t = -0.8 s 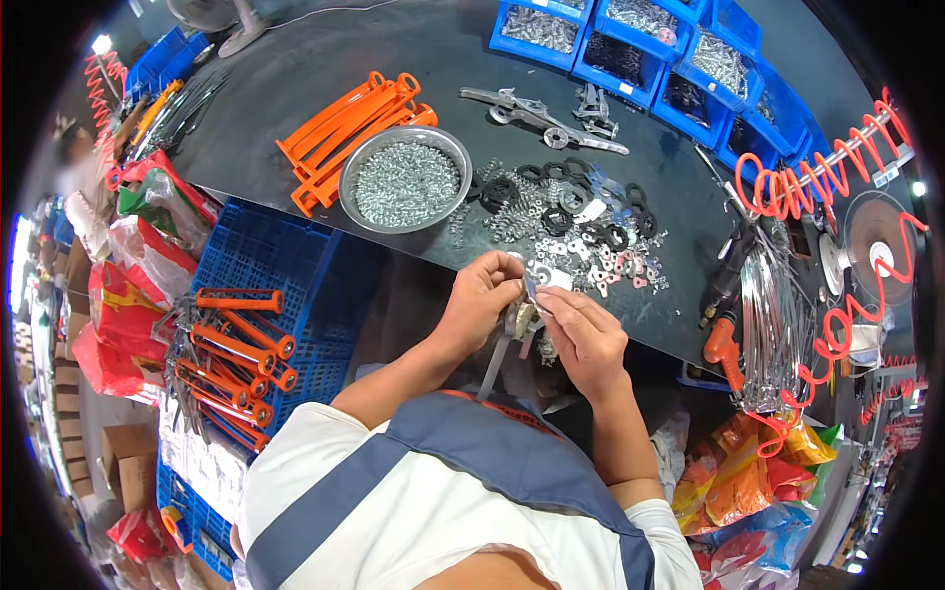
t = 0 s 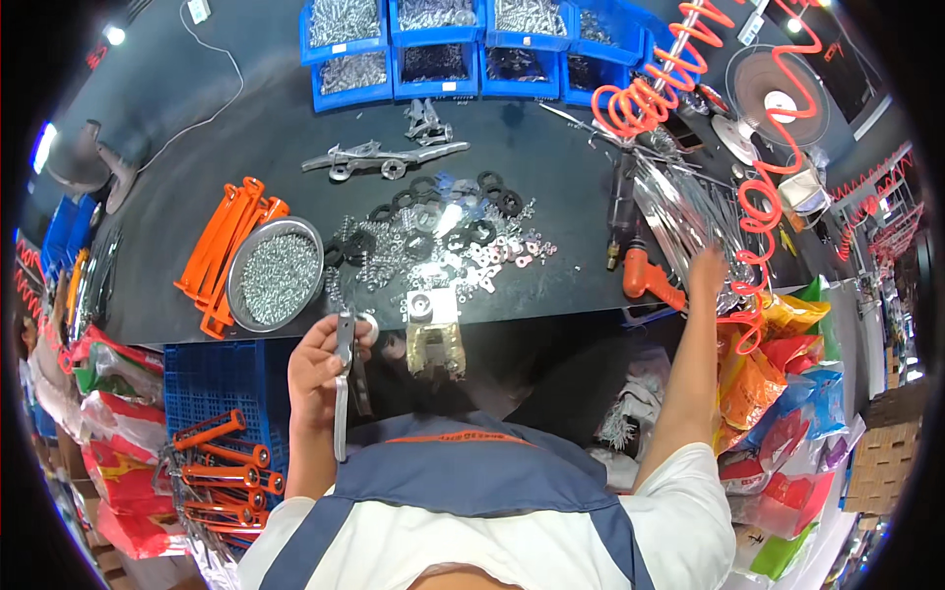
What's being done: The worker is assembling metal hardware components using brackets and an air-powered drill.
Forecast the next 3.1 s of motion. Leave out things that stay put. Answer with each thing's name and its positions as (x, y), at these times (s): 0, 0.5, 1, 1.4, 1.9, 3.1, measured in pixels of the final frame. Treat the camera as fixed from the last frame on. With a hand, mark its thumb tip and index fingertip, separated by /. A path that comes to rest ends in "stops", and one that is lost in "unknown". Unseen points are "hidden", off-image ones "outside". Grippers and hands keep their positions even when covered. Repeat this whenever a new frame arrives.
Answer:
metal lever and bracket assembly: (344, 366) (356, 362) (334, 341) (297, 333) (405, 326) (394, 363)
long flat metal rod: hidden (653, 335) (423, 336) (427, 339) (465, 342) (452, 389)
left hand: (341, 358)/(346, 317) (353, 350)/(348, 308) (335, 321)/(315, 290) (344, 341)/(325, 307) (439, 371)/(453, 337) (437, 372)/(446, 355)
right hand: (703, 251)/(708, 249) (655, 289)/(651, 287) (512, 378)/(482, 356) (508, 371)/(474, 351) (451, 348)/(453, 324) (480, 276)/(474, 262)

